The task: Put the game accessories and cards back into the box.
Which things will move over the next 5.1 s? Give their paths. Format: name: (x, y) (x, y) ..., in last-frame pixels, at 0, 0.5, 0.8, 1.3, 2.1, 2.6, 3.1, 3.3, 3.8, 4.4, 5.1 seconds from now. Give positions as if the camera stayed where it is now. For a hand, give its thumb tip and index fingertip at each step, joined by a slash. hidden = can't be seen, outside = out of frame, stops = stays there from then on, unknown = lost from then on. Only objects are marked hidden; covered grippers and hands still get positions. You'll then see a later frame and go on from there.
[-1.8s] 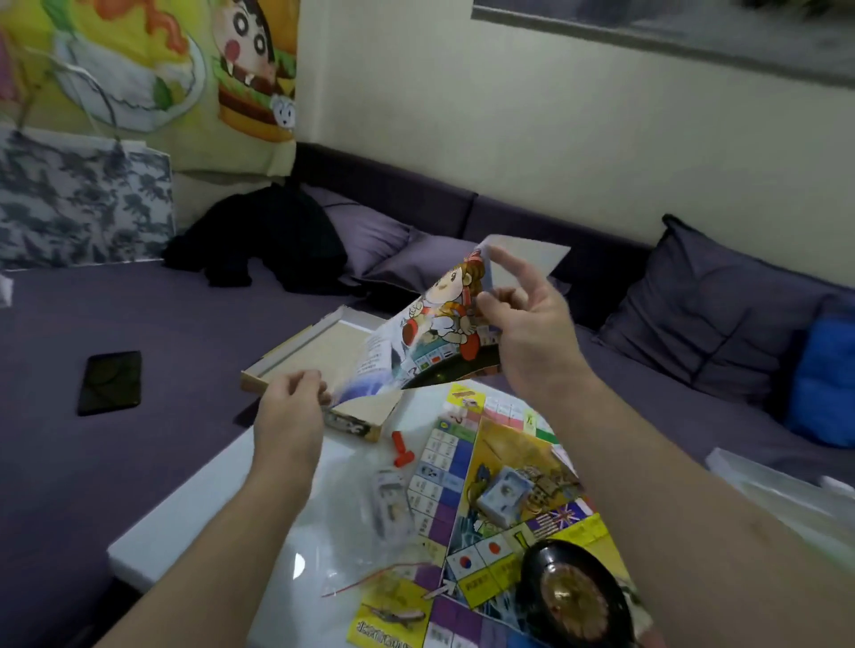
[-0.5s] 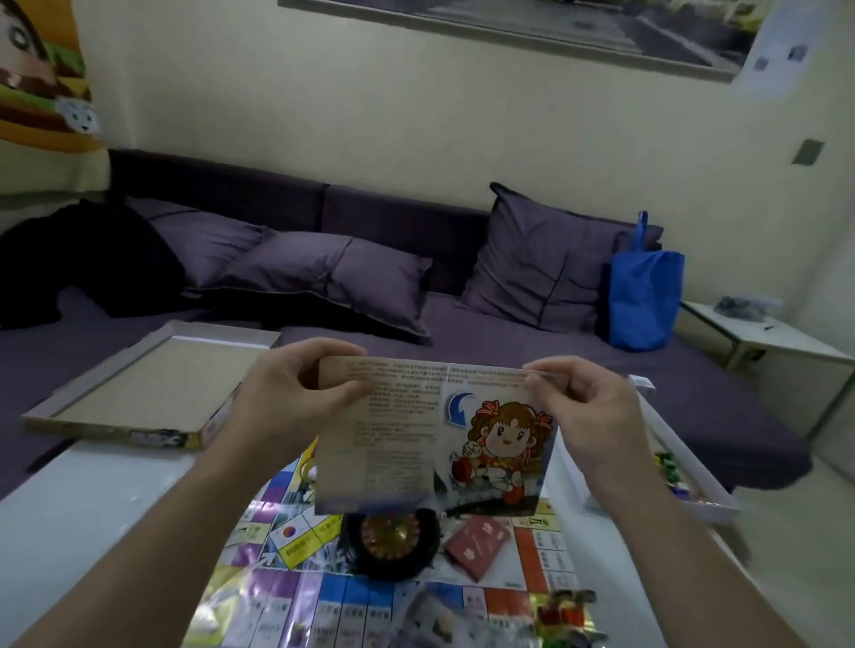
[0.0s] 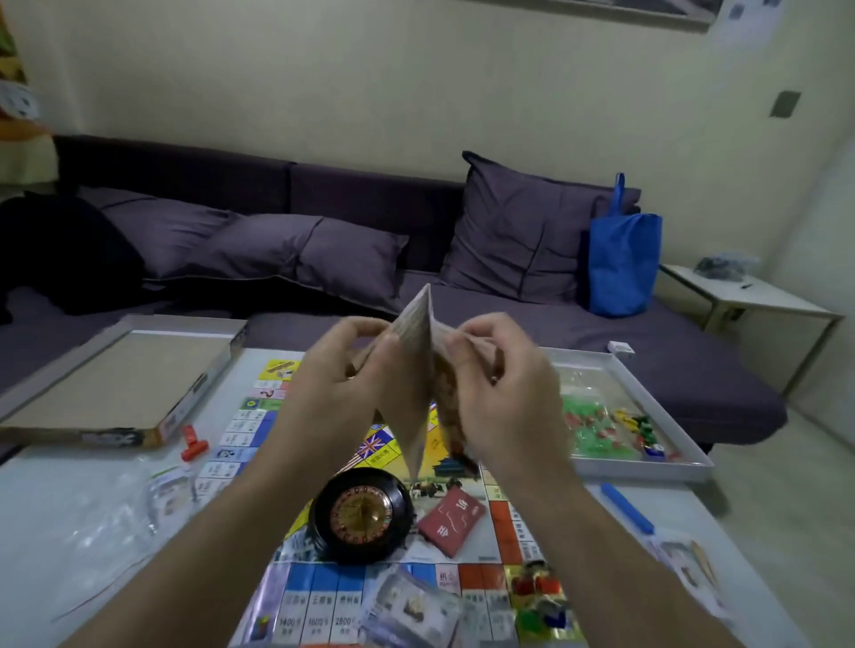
illustrated instruction leaflet: (425, 374) (423, 390) (440, 407) (551, 404) (626, 420) (631, 422) (631, 422) (631, 422) (631, 422) (631, 422) hidden
yellow game box lid: (123, 378) (123, 378) (123, 378) (123, 378) (123, 378) (123, 378) (123, 378) (126, 373) (125, 328) (457, 168) (638, 390)
left hand: (396, 341)/(401, 343) (391, 397)/(405, 374) (426, 423)/(421, 409) (547, 441)/(537, 395) (588, 441)/(606, 413) (446, 415)/(463, 404) (145, 414)/(143, 395) (159, 420)/(144, 439) (122, 357)/(119, 374) (429, 272)/(422, 281) (617, 426)/(585, 434)
right hand: (451, 333)/(452, 347) (441, 379)/(435, 383) (471, 395)/(478, 375) (597, 429)/(594, 414) (660, 445)/(646, 421) (490, 427)/(472, 420) (286, 449)/(272, 447) (268, 456)/(254, 450) (289, 447)/(274, 444) (513, 387)/(507, 375) (734, 437)/(738, 442)

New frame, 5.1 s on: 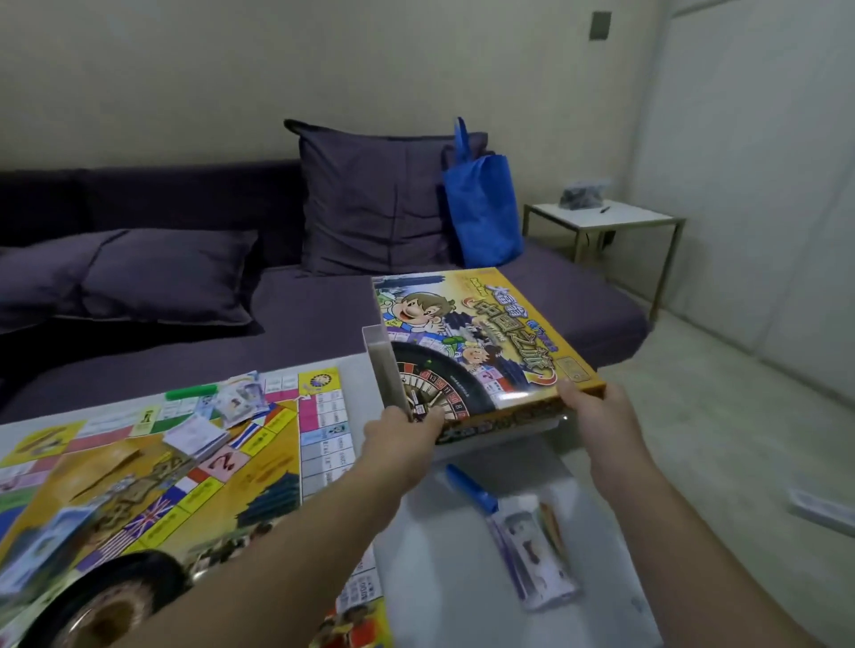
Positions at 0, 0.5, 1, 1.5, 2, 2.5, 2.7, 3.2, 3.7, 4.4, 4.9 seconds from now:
yellow game box lid: (478, 347) (453, 360) (454, 370) (448, 369) (434, 354) stops
left hand: (436, 402)/(415, 418) (412, 414)/(404, 427) (409, 426)/(395, 401) (426, 443)/(387, 397) (409, 405)/(377, 373) (406, 400)/(373, 362) (405, 399)/(380, 361) (368, 403)/(365, 368) (173, 489)/(183, 431) outside outside
right hand: (562, 376)/(570, 379) (535, 394)/(538, 399) (526, 393)/(542, 382) (509, 403)/(524, 371) (488, 376)/(516, 351) (491, 367)/(516, 343) (494, 372)/(515, 346) (465, 371)/(471, 332) (237, 476)/(236, 417) outside outside

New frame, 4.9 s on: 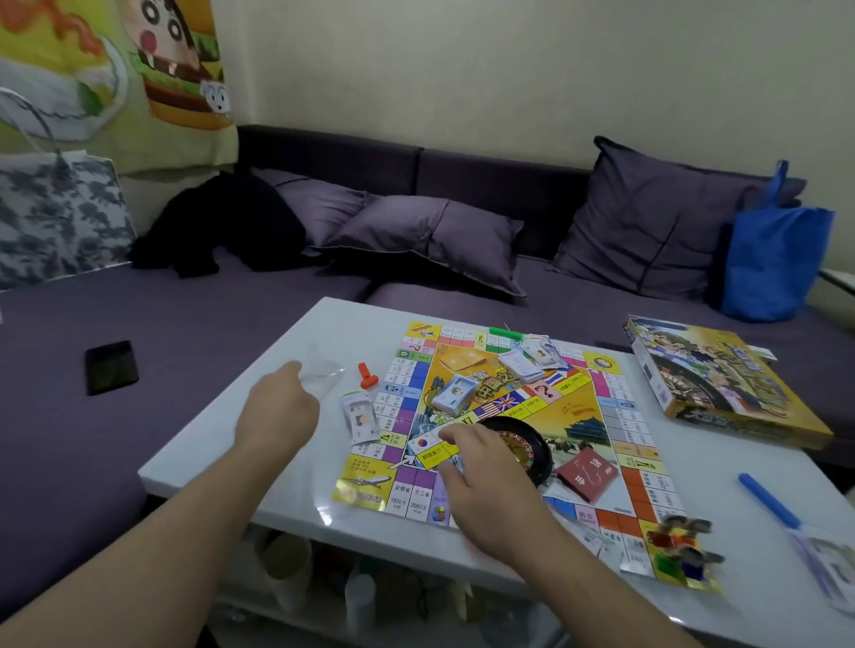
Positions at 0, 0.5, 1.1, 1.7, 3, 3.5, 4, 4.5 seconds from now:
clear plastic zip bag: (315, 379) (662, 365) outside outside outside outside hidden hidden
left hand: (282, 401)/(293, 368) (642, 381)/(662, 398) outside outside outside outside outside outside
right hand: (442, 454)/(438, 422) (603, 388)/(610, 365) outside outside outside outside outside outside

